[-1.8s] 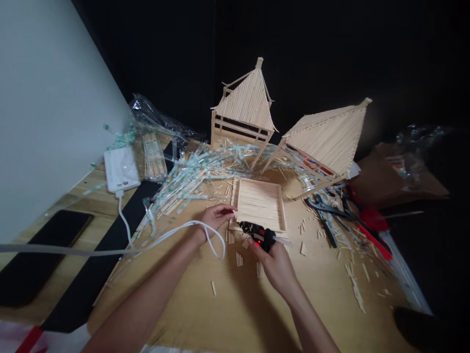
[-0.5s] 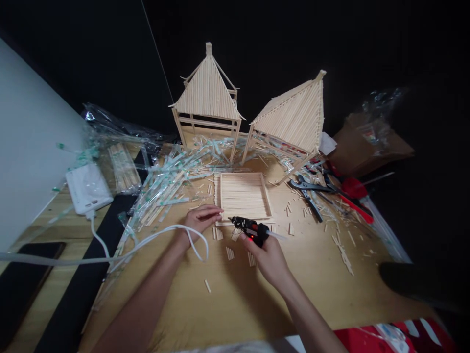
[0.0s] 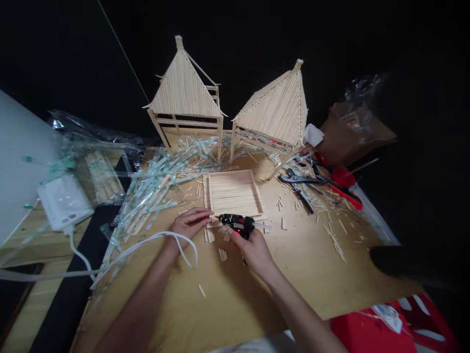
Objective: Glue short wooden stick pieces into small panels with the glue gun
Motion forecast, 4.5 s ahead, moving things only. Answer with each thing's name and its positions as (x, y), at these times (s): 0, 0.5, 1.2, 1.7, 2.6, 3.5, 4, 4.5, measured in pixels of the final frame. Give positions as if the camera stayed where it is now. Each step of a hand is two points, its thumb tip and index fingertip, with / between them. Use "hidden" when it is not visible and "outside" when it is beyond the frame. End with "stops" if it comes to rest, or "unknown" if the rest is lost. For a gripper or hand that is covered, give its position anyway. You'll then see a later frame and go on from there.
black hot glue gun: (238, 224) (238, 219) (238, 218) (238, 220) (237, 220) (237, 219) (247, 226) (277, 235)

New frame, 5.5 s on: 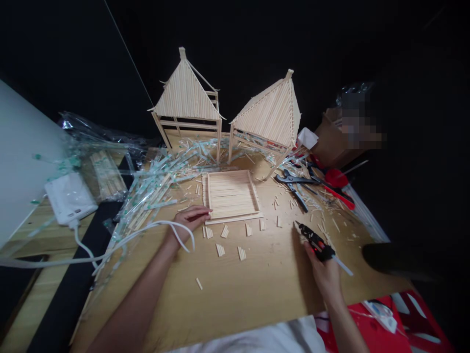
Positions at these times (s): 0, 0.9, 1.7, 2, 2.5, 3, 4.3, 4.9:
black hot glue gun: (316, 243) (316, 245) (316, 245) (316, 245) (316, 245) (316, 245) (317, 245) (253, 245)
right hand: (306, 244)/(306, 237) (277, 265)/(274, 268) (224, 231)/(222, 231) (218, 219)/(217, 219) (219, 218)/(215, 217) (218, 217)/(215, 217) (312, 264)/(325, 269) (252, 252)/(253, 248)

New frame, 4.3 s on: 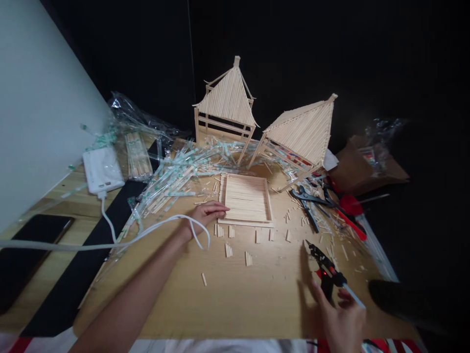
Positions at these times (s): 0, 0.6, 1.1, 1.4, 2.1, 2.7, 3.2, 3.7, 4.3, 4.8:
black hot glue gun: (327, 268) (267, 253) (243, 241) stops
right hand: (317, 286)/(330, 295) (262, 260)/(264, 256) (242, 244)/(244, 245) stops

